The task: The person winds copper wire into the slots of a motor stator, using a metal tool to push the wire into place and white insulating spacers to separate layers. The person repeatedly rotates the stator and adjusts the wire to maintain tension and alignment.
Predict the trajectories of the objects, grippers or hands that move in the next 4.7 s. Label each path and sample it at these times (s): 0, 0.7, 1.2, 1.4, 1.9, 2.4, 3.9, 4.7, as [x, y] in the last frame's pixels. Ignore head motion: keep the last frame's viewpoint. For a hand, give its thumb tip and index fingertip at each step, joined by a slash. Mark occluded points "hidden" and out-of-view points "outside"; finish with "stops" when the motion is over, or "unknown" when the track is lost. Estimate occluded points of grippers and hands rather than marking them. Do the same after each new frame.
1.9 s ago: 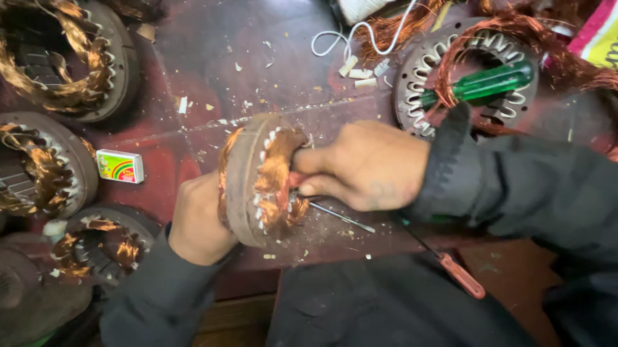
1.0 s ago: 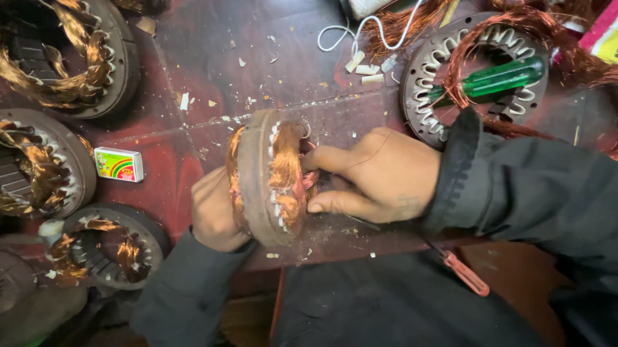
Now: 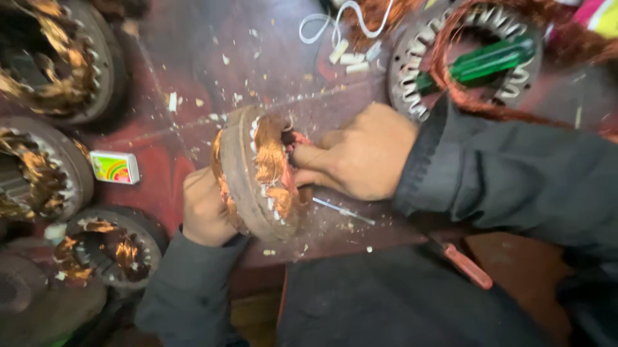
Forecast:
copper-wound motor stator: [259, 173] [258, 178] [252, 183] [255, 184] [261, 184] [259, 185] [256, 193] [263, 191]
left hand: [266, 191]/[255, 171] [248, 136]/[230, 111] [250, 142]/[221, 124] [258, 148]/[224, 128] [260, 143]/[233, 127] [264, 145]/[232, 127] [262, 171]/[224, 149] [269, 175]/[230, 145]
right hand: [300, 185]/[314, 159] [292, 160]/[273, 132] [301, 156]/[307, 136] [288, 152]/[295, 130] [295, 167]/[288, 146] [299, 162]/[296, 146] [283, 157]/[289, 137] [280, 153]/[291, 137]

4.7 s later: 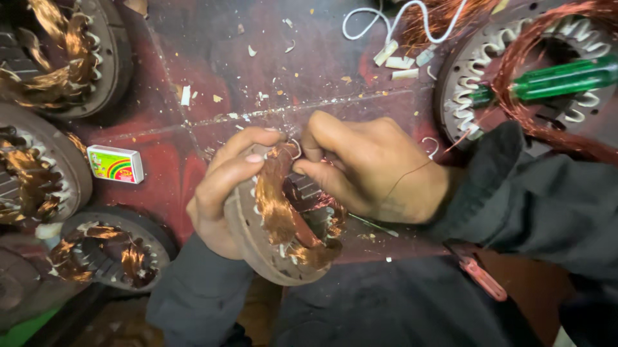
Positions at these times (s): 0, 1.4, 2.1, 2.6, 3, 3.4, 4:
copper-wound motor stator: [285, 212] [291, 193] [277, 117] [282, 145] [290, 141] [294, 141] [271, 123]
green-handled cutting pliers: hidden [411, 208] hidden hidden hidden hidden [449, 186]
thin white insulating strip: hidden hidden hidden hidden [352, 214] [357, 181] [365, 167]
left hand: [289, 192]/[253, 160] [310, 191]/[197, 178] [275, 156]/[138, 129] [303, 160]/[163, 148] [296, 168]/[189, 137] [292, 174]/[209, 133] [281, 182]/[197, 120]
right hand: [304, 170]/[319, 153] [403, 258]/[391, 260] [388, 208]/[369, 186] [371, 193]/[359, 169] [373, 209]/[375, 205] [372, 197]/[367, 173] [379, 290]/[349, 286]

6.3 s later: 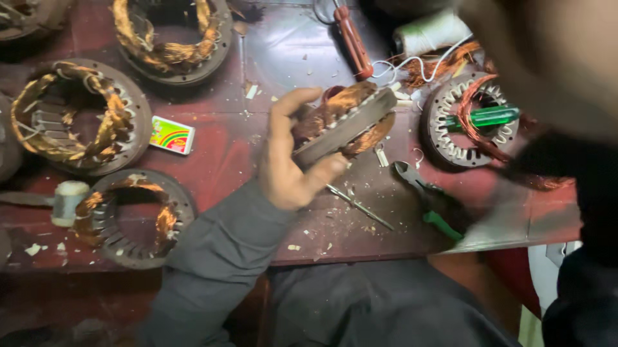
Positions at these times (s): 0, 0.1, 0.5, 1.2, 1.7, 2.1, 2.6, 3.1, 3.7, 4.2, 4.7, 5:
copper-wound motor stator: [346, 122] [347, 120] [343, 122] [345, 122] [347, 125] [346, 123] [344, 123] [347, 125] [343, 129] [336, 125] [340, 134] [337, 136]
thin white insulating strip: [381, 157] [381, 157] hidden hidden hidden hidden hidden hidden hidden hidden [349, 191] [344, 187]
left hand: [344, 160]/[310, 97] [341, 154]/[307, 93] [338, 153]/[305, 93] [346, 160]/[307, 99] [344, 169]/[310, 105] [344, 171]/[309, 108] [340, 164]/[306, 107] [343, 166]/[308, 106] [337, 171]/[304, 109] [337, 175]/[303, 118] [344, 181]/[306, 126] [340, 185]/[306, 129]

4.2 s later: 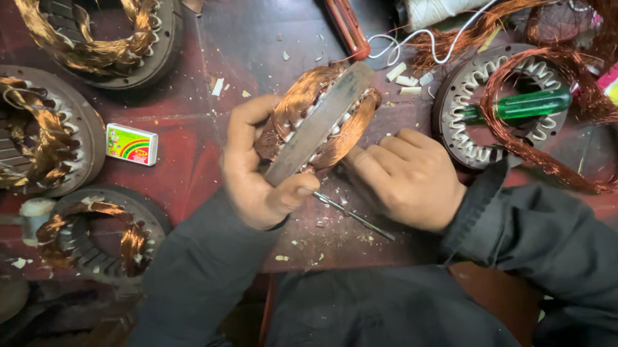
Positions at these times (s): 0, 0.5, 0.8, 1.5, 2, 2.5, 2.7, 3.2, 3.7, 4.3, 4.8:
copper-wound motor stator: [320, 122] [327, 130] [322, 133] [309, 129] [299, 118] [304, 121] [310, 125] stops
thin white insulating strip: hidden [345, 190] [341, 182] [371, 170] [357, 179] [363, 171] [346, 159] hidden hidden hidden hidden
left hand: [316, 191]/[282, 110] [329, 191]/[288, 118] [323, 198]/[287, 124] [300, 184]/[274, 118] [281, 176]/[261, 111] [292, 186]/[271, 117] [302, 195]/[276, 121] [310, 199]/[284, 125] [304, 192]/[283, 119] [305, 200]/[284, 120] [298, 190]/[280, 123]
right hand: [357, 170]/[354, 157] [340, 187]/[347, 169] [343, 184]/[348, 167] [365, 183]/[364, 156] [381, 187]/[373, 123] [379, 177]/[364, 154] [372, 170]/[356, 146] [367, 178]/[352, 151] [367, 173]/[347, 147] [364, 172]/[348, 147] [360, 173]/[345, 148]

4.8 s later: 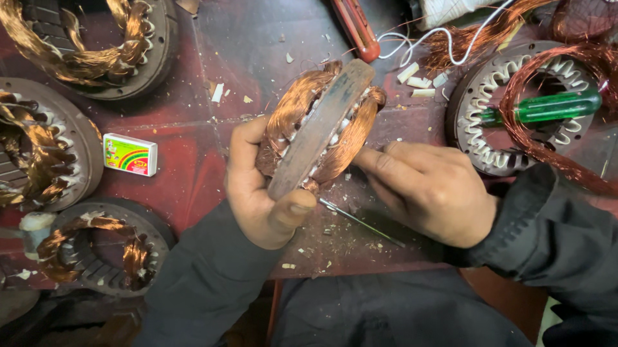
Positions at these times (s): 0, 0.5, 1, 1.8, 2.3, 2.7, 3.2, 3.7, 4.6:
copper-wound motor stator: [321, 129] [319, 129] [324, 133] [317, 131] [325, 140] [324, 142] [322, 150] [315, 161] [317, 155]
left hand: [304, 207]/[283, 125] [303, 208]/[282, 125] [314, 214]/[289, 130] [299, 213]/[275, 133] [322, 219]/[282, 136] [316, 222]/[275, 122] [256, 168]/[232, 106] [329, 144]/[300, 80] [329, 145]/[308, 83]
right hand: [372, 177]/[355, 152] [373, 177]/[350, 152] [357, 171]/[350, 152] [357, 175]/[346, 158] [362, 175]/[349, 157] [386, 202]/[368, 187] [428, 150]/[423, 127] [382, 183]/[372, 163] [356, 137]/[374, 121]

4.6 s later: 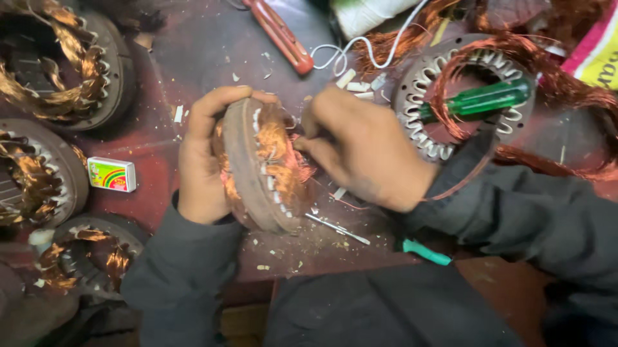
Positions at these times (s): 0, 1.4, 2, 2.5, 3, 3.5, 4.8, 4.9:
copper-wound motor stator: [263, 164] [260, 171] [254, 184] [259, 189] [261, 191] [265, 189] [289, 182] [291, 177]
left hand: [275, 153]/[242, 101] [261, 148]/[239, 103] [270, 160]/[244, 120] [276, 162]/[248, 127] [261, 160]/[252, 118] [290, 169]/[239, 124] [294, 174]/[243, 118] [297, 175]/[247, 115]
right hand: [301, 144]/[312, 127] [344, 134]/[347, 116] [296, 166]/[299, 150] [297, 172]/[294, 150] [310, 183]/[291, 152] [306, 188]/[300, 165] [320, 188]/[298, 157] [316, 187]/[296, 158]

